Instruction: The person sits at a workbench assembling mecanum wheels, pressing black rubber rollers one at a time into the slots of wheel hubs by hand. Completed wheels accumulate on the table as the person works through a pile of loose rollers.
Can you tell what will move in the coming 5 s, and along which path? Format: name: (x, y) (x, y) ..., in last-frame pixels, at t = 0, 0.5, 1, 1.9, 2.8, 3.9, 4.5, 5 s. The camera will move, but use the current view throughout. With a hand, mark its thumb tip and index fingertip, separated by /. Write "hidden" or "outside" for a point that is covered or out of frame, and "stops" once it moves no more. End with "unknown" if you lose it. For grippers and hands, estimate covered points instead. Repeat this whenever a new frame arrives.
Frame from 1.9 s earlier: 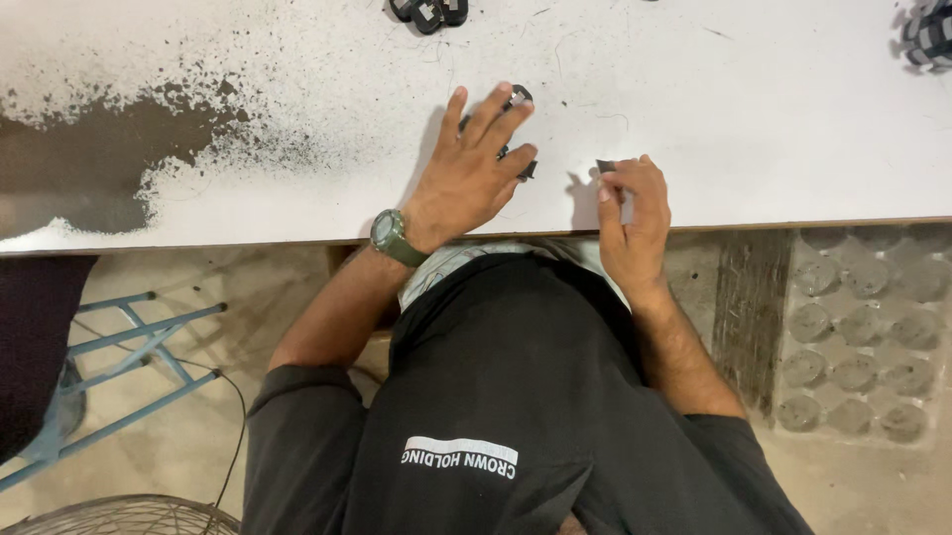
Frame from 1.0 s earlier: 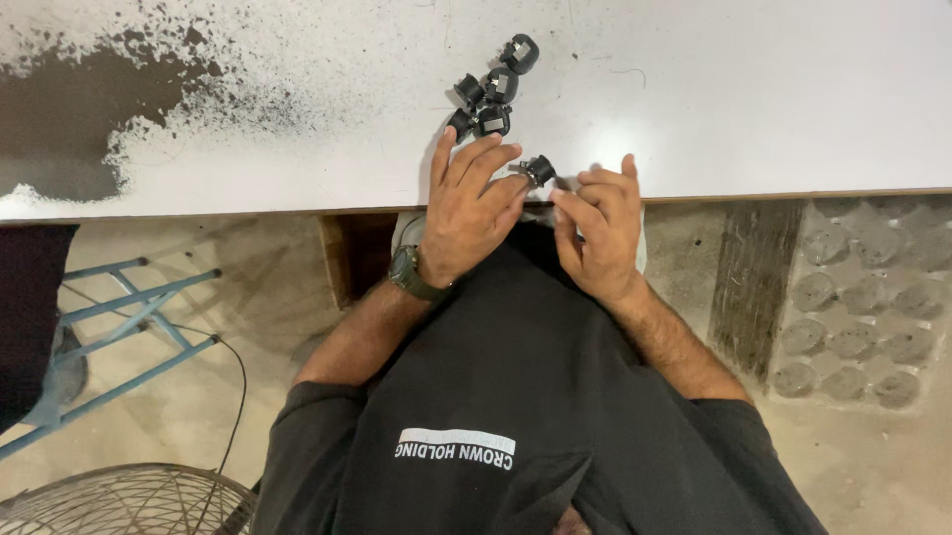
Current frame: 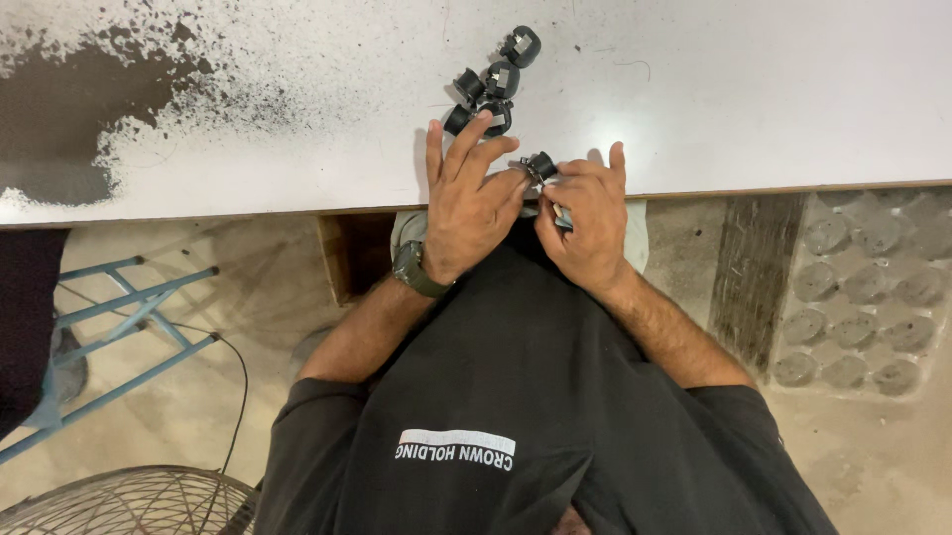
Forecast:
small cutting blade: (559, 215) (552, 215) (567, 128) (562, 153) (569, 226) (557, 162) (562, 148) (554, 217)
black roller with metal tab: (540, 166) (539, 166) (528, 151) (532, 178) stops
left hand: (524, 182)/(518, 182) (521, 184)/(520, 184) (502, 162)/(507, 129) (509, 185)/(507, 181) (513, 188)/(511, 178) (504, 197)/(505, 188) (509, 193)/(497, 188) (513, 195)/(505, 190)
right hand: (548, 199)/(551, 195) (545, 196)/(542, 192) (529, 186)/(553, 142) (529, 195)/(544, 168) (558, 208)/(553, 197) (530, 204)/(545, 178) (542, 196)/(549, 170) (544, 210)/(544, 202)

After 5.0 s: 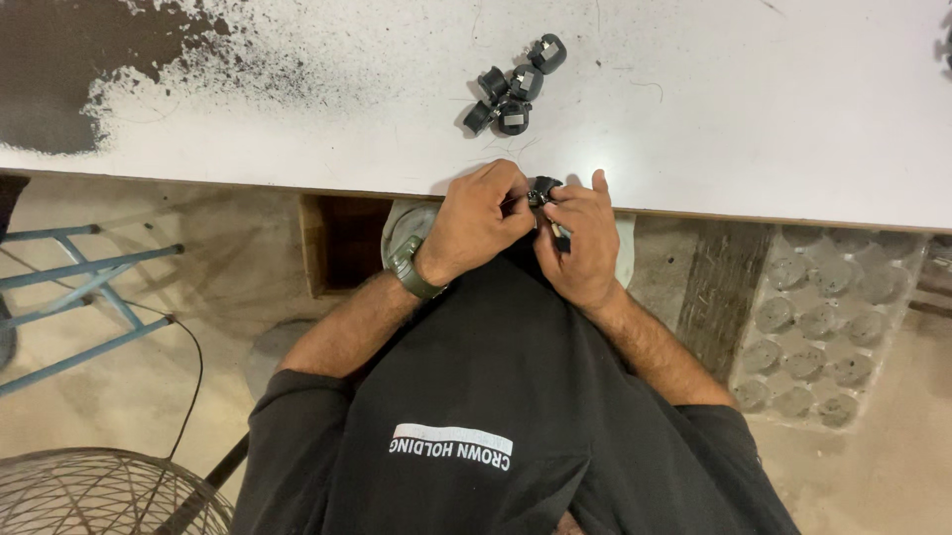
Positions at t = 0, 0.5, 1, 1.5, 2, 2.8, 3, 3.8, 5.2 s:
small cutting blade: (556, 227) (608, 158) (539, 146) (550, 164) (548, 187) (544, 225) (542, 225) (534, 223) (546, 160)
black roller with metal tab: (544, 190) (617, 123) (651, 125) stops
black roller with metal tab: (478, 116) (474, 117) (511, 175) (522, 177) (521, 176) (524, 175) (523, 176) (521, 176) (515, 185)
left hand: (520, 201)/(514, 195) (483, 138)/(470, 90) (495, 190)/(513, 153) (511, 196)/(505, 188) (513, 203)/(502, 186) (509, 193)/(510, 192) (511, 190)/(508, 185) (504, 194)/(507, 188) (486, 188)/(490, 181)
right hand: (546, 220)/(550, 211) (600, 178)/(597, 170) (512, 198)/(523, 161) (520, 197)/(542, 180) (545, 210)/(549, 200) (530, 208)/(533, 198) (529, 208)/(531, 202) (528, 200)/(523, 199) (518, 204)/(528, 177)

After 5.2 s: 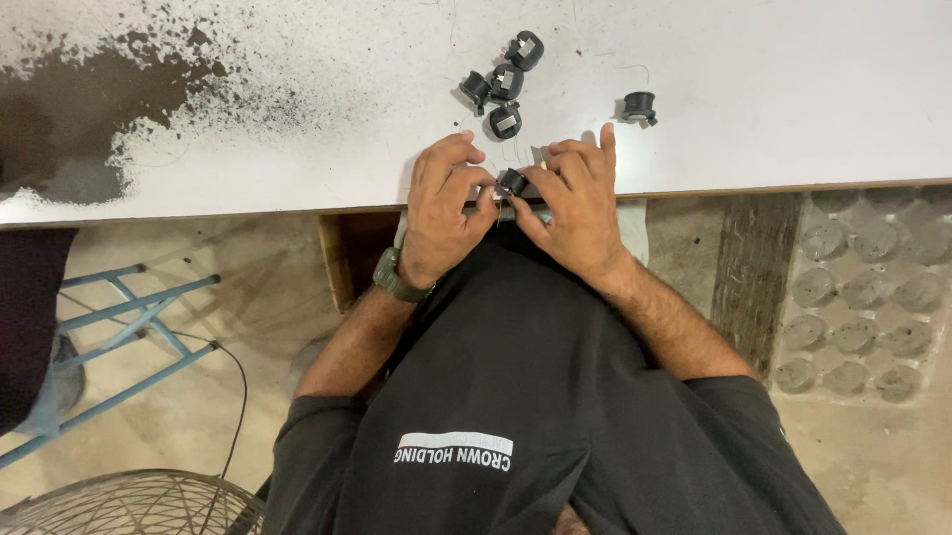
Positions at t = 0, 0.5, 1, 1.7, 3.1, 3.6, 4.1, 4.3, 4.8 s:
small cutting blade: (540, 155) (536, 157) (539, 217) (608, 156) (560, 140) (545, 218) (543, 220) (543, 219) (551, 183)
black roller with metal tab: (512, 183) (511, 185) (516, 187) (585, 131) (633, 89) stops
black roller with metal tab: (504, 122) (504, 122) (504, 122) (504, 122) (515, 176) stops
left hand: (484, 189)/(485, 182) (486, 187)/(488, 174) (494, 194)/(489, 186) (519, 142)/(496, 133) (498, 189)/(496, 182) (504, 197)/(504, 186) stops
right hand: (518, 201)/(524, 173) (518, 202)/(526, 176) (532, 213)/(531, 203) (603, 160)/(611, 150) (525, 193)/(546, 166) (533, 205)/(531, 195) stops

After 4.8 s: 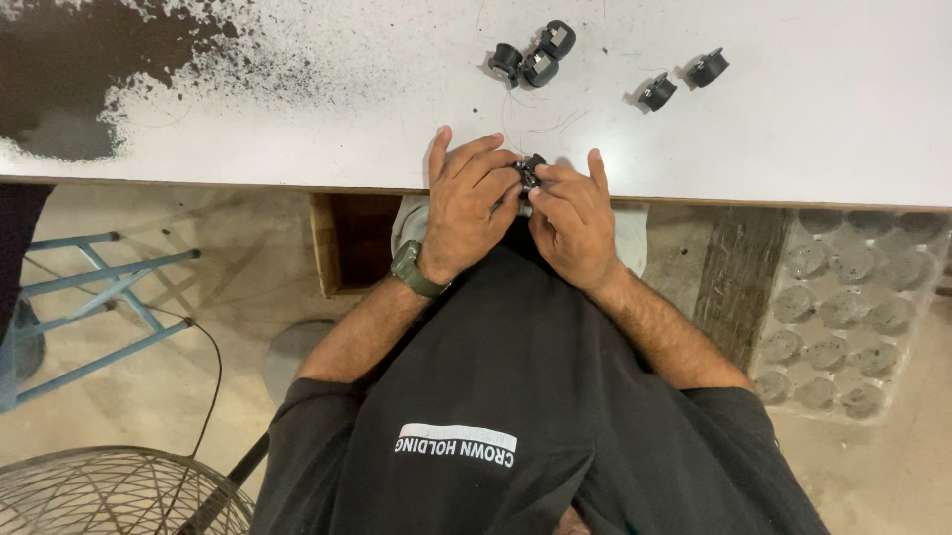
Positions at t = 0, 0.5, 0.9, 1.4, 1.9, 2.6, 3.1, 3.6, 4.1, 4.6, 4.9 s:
small cutting blade: (563, 181) (576, 142) (545, 157) (548, 156) (545, 158) (541, 155) (554, 151) (548, 222) (550, 218) (600, 157) (535, 143)
black roller with metal tab: (531, 169) (536, 169) (531, 184) (531, 181) (530, 184) (528, 184) (532, 181) (539, 181) (549, 179) (636, 46) (636, 46)
black roller with metal tab: (506, 61) (506, 61) (506, 61) (506, 61) (506, 61) (506, 61) (506, 61) (506, 61) (506, 61) (490, 89) (443, 130)
left hand: (512, 189)/(515, 183) (512, 178)/(508, 160) (510, 175)/(509, 168) (496, 179)/(498, 180) (490, 186)/(492, 183) (496, 182)/(496, 180) (503, 181)/(499, 179) (512, 184)/(510, 179) (522, 181)/(518, 180) (484, 106)/(495, 74) (437, 154)/(426, 122)
right hand: (542, 197)/(537, 196) (541, 193)/(558, 157) (526, 202)/(531, 172) (520, 202)/(536, 174) (517, 201)/(536, 176) (524, 204)/(534, 174) (530, 202)/(541, 167) (535, 211)/(541, 202) (544, 205)/(542, 197) (598, 181)/(590, 170) (546, 157)/(542, 132)

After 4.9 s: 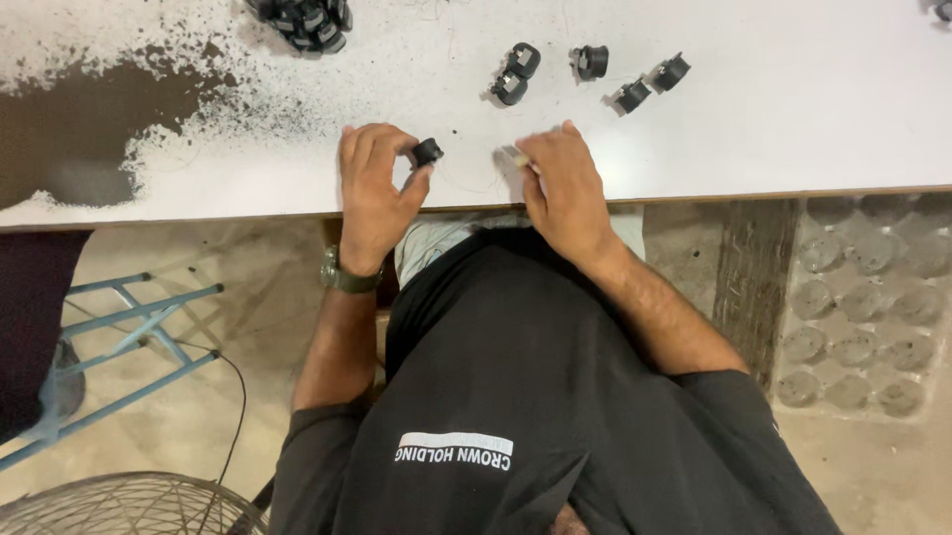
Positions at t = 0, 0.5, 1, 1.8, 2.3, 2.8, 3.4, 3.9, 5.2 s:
small cutting blade: (516, 156) (518, 144) (529, 175) (546, 224) (545, 224) (541, 231) (536, 221) (539, 153) (541, 228)
black roller with metal tab: (427, 152) (485, 178) (532, 187) (522, 183) (521, 182) (518, 182) (517, 178) (513, 176) (519, 190)
left hand: (427, 175)/(414, 145) (474, 190)/(479, 165) (508, 200)/(519, 178) (508, 201)/(508, 190) (514, 198)/(513, 195) (502, 196)/(503, 193) (502, 196)/(505, 188) (490, 187)/(490, 180) (503, 201)/(495, 197)
right hand: (530, 169)/(521, 145) (511, 202)/(512, 164) (523, 203)/(535, 176) (534, 213)/(537, 202) (532, 210)/(535, 203) (529, 217)/(531, 214) (526, 201)/(523, 198) (516, 193)/(528, 166) (530, 215)/(528, 209)

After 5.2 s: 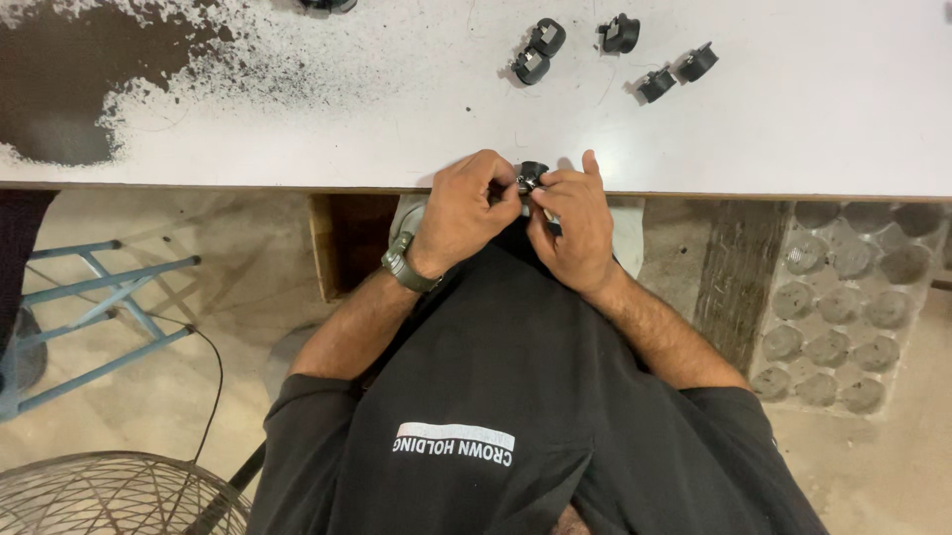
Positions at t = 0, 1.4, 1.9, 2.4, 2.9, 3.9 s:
small cutting blade: (549, 217) (575, 145) (555, 212) (549, 213) (546, 217) (549, 148)
black roller with metal tab: (531, 177) (639, 92) stops
black roller with metal tab: (547, 37) (533, 168) (531, 167) (531, 170) (528, 166) (532, 175)
right hand: (537, 204)/(538, 197) (540, 188)/(556, 161) (540, 196)/(543, 187) (537, 199)/(538, 188) (539, 200)/(537, 199) (533, 193)/(540, 167)

